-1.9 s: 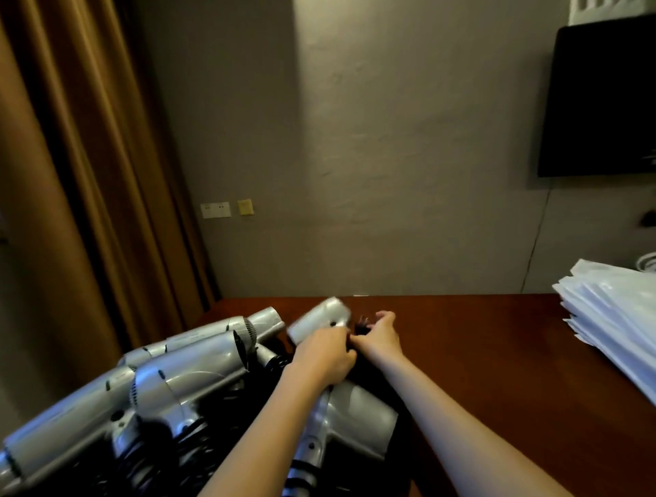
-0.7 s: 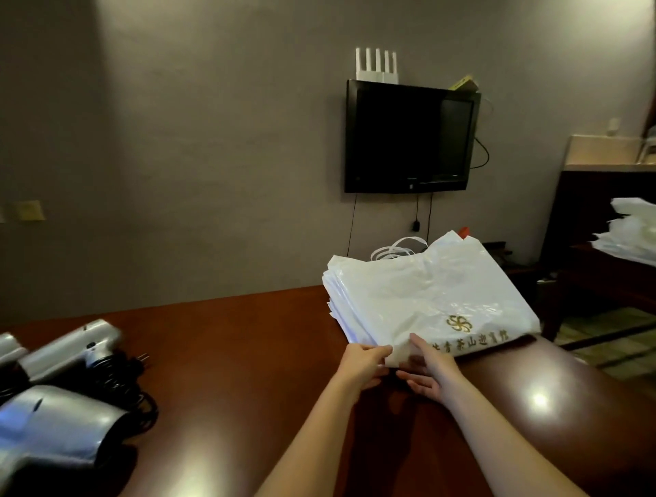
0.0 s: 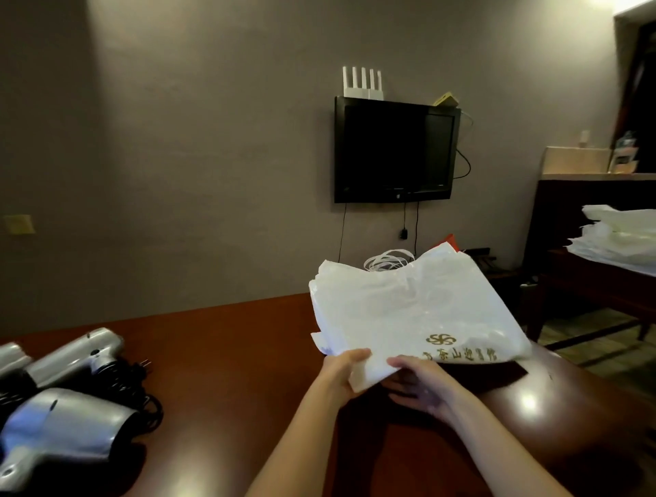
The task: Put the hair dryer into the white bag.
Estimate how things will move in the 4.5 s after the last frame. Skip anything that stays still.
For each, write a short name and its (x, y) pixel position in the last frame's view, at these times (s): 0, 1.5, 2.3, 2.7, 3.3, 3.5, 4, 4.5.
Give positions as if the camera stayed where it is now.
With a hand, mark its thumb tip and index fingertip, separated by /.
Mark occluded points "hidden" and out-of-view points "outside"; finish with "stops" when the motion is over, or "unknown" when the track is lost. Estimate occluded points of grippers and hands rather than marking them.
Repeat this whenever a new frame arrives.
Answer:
silver hair dryer with black cord: (56, 430) (56, 430) (56, 430) (56, 430) (44, 443) (26, 423) (49, 354) (68, 343)
white bag with gold logo: (415, 313) (211, 314) (262, 378) (288, 367) (267, 388) (267, 388) (279, 378) (264, 381)
left hand: (376, 356)/(363, 353) (115, 299)/(136, 307) (235, 391)/(213, 407) (165, 373)/(147, 383) (34, 485)/outside (32, 475)/(21, 480) (130, 371)/(132, 371) (117, 346)/(138, 355)
right hand: (387, 361)/(387, 364) (275, 287)/(265, 286) (282, 325)/(286, 300) (241, 383)/(244, 360) outside/(38, 494) (35, 491)/(42, 473) (184, 382)/(220, 352) (233, 346)/(235, 363)

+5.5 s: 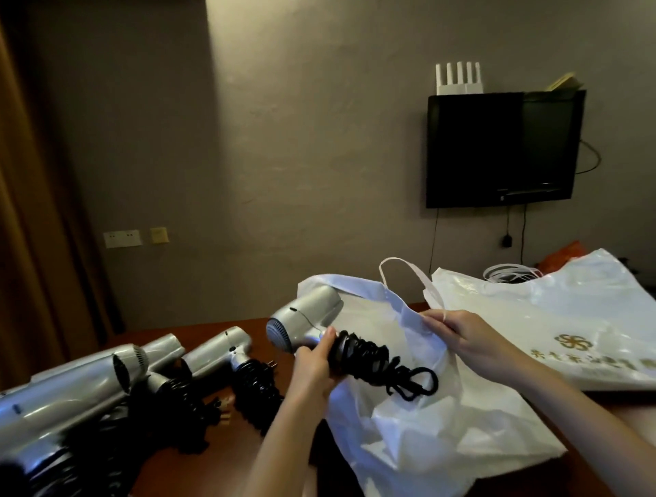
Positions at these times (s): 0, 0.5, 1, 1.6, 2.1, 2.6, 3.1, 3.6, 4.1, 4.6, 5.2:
silver hair dryer with black cord: (305, 323) (347, 321) (372, 328) hidden hidden hidden hidden hidden hidden hidden hidden
white bag with gold logo: (425, 389) (417, 380) (404, 364) (405, 385) (371, 365) (324, 344) (272, 329) stops
white bag with gold logo: (559, 323) (559, 323) (559, 323) (559, 323) (559, 323) (559, 323) (572, 322) (591, 309) (596, 330) (380, 300) (333, 347)
left hand: (334, 330)/(340, 336) (374, 341)/(372, 351) (402, 341)/(405, 344) (343, 359)/(341, 344) (359, 380)/(352, 358) (334, 370)/(328, 357) (475, 368)/(471, 368) (499, 326)/(501, 335) (454, 320)/(460, 340) (318, 352)/(307, 336) (281, 354)/(274, 340)
right hand: (420, 316)/(413, 334) (414, 295)/(403, 306) (406, 322)/(395, 338) (339, 410)/(326, 399) (382, 375)/(374, 337) (333, 346)/(329, 319) (509, 368)/(507, 391) (522, 317)/(530, 330) (532, 346)/(526, 328) (399, 336)/(390, 327) (391, 314)/(384, 310)

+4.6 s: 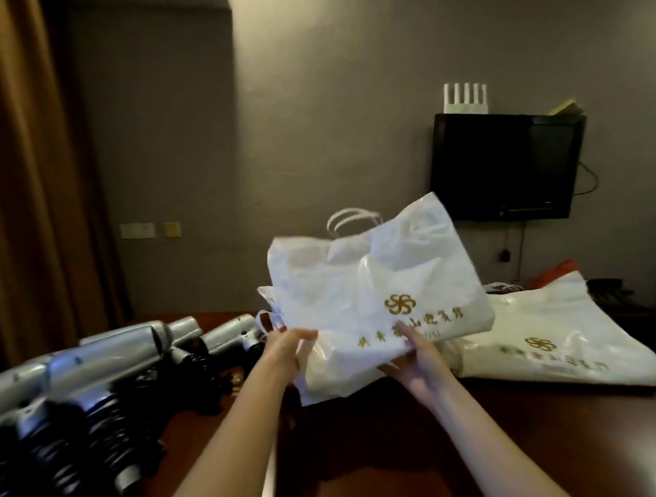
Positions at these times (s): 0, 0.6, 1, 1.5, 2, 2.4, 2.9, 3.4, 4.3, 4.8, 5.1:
silver hair dryer with black cord: (235, 335) (235, 335) (235, 335) (235, 335) (234, 338) (236, 334) (214, 331) (215, 333) (295, 315) (329, 334) (314, 306)
white bag with gold logo: (374, 292) (333, 332) (352, 357) (396, 356) (385, 358) (385, 358) (385, 358) (400, 365) (424, 372) (456, 371) (472, 377)
left hand: (319, 337)/(310, 324) (286, 339)/(280, 327) (260, 320)/(305, 326) (372, 395)/(366, 408) (251, 352)/(254, 361) (252, 352)/(261, 362) (244, 338)/(265, 348) (251, 337)/(264, 345) (325, 317)/(341, 324) (363, 339)/(382, 347) (346, 318)/(353, 324)
right hand: (389, 327)/(382, 320) (384, 309)/(378, 305) (393, 366)/(400, 346) (348, 381)/(346, 360) (252, 369)/(268, 354) (255, 358)/(272, 351) (238, 373)/(252, 342) (321, 365)/(342, 346) (398, 335)/(399, 351) (466, 318)/(461, 331) (482, 321)/(469, 332)

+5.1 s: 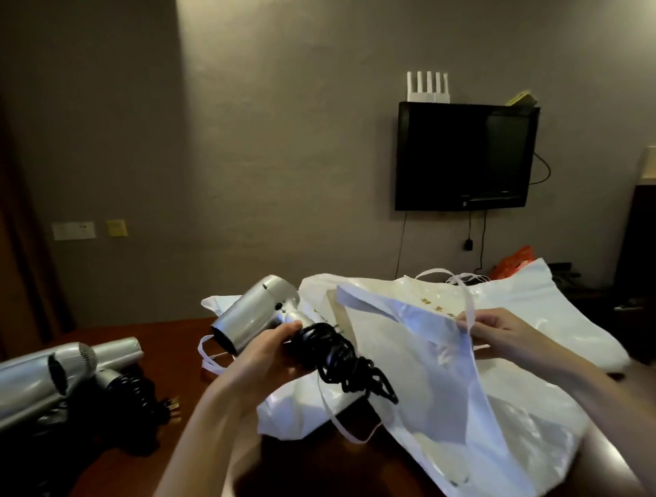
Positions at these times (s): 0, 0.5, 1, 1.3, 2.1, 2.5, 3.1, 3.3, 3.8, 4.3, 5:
silver hair dryer with black cord: (269, 313) (357, 360) hidden hidden hidden hidden hidden hidden hidden hidden hidden
white bag with gold logo: (446, 384) (443, 394) (416, 379) (400, 389) (428, 392) (409, 362) (351, 320) (322, 330) (321, 332) (315, 339) (303, 336)
left hand: (304, 326)/(312, 332) (405, 362)/(408, 365) (364, 400)/(375, 394) (307, 401)/(310, 439) (377, 404)/(362, 398) (370, 356)/(361, 336) (323, 321)/(322, 314) (295, 324)/(294, 322) (282, 328)/(281, 322) (294, 355)/(293, 333) (298, 344)/(301, 329)
right hand: (454, 320)/(441, 333) (429, 318)/(415, 332) (396, 353)/(395, 378) (374, 437)/(346, 410) (427, 358)/(437, 366) (411, 358)/(411, 343) (351, 320)/(352, 317) (319, 335)/(323, 328) (324, 311)/(351, 281) (300, 331)/(309, 306) (295, 347)/(312, 324)

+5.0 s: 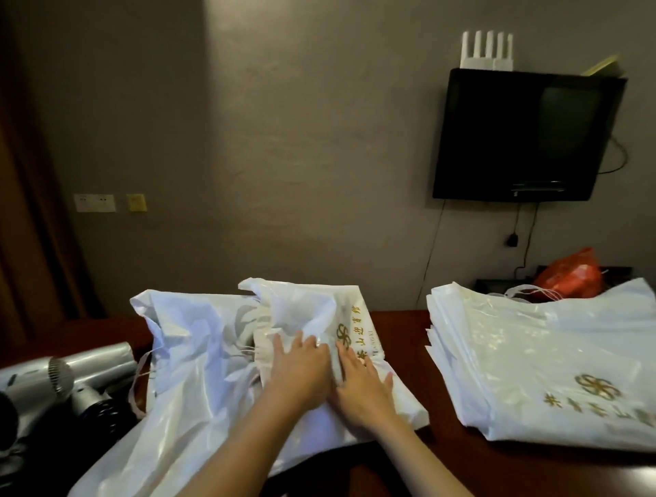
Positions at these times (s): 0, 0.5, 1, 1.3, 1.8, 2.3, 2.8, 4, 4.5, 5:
white bag with gold logo: (328, 364) (286, 354) stops
white bag with gold logo: (554, 364) (596, 375) (603, 378) (609, 382) (591, 385) (593, 402) (372, 402) outside stops
left hand: (321, 371)/(324, 349) (502, 435)/(485, 403) (503, 427)/(497, 410) (520, 426)/(533, 442) (510, 415)/(515, 423) (509, 440)/(474, 393) (333, 417)/(342, 409) (220, 485)/outside outside outside
right hand: (317, 373)/(338, 342) (519, 420)/(510, 448) (523, 417)/(519, 436) (526, 428)/(520, 451) (559, 404)/(558, 401) (547, 414)/(525, 393) (470, 418)/(448, 388) (285, 438)/(284, 410) outside outside

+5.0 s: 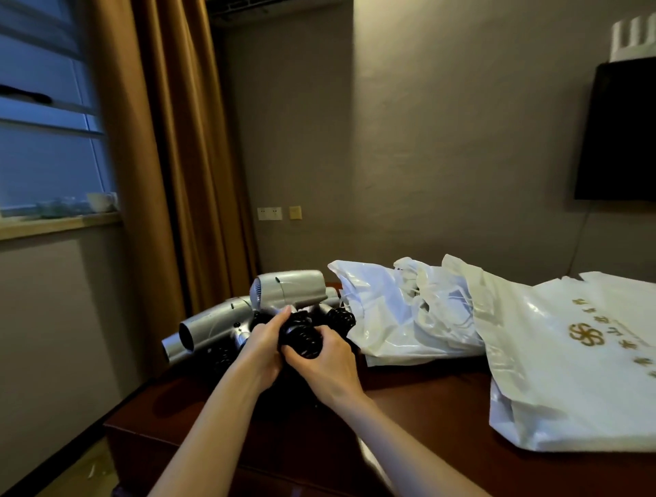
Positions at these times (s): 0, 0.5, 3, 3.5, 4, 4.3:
silver hair dryer with black cord: (287, 294) (372, 273) hidden hidden hidden hidden
white bag with gold logo: (569, 359) (569, 359) (627, 355) (621, 372) (641, 388) (631, 375)
left hand: (291, 310)/(300, 317) (396, 291)/(399, 296) (533, 330)/(552, 331) (528, 354)/(517, 361) (543, 368)/(526, 370) (557, 358)/(565, 358)
right hand: (281, 347)/(299, 334) (391, 327)/(404, 321) (600, 341)/(570, 335) (590, 397)/(546, 382) (650, 358)/outside (643, 346)/outside

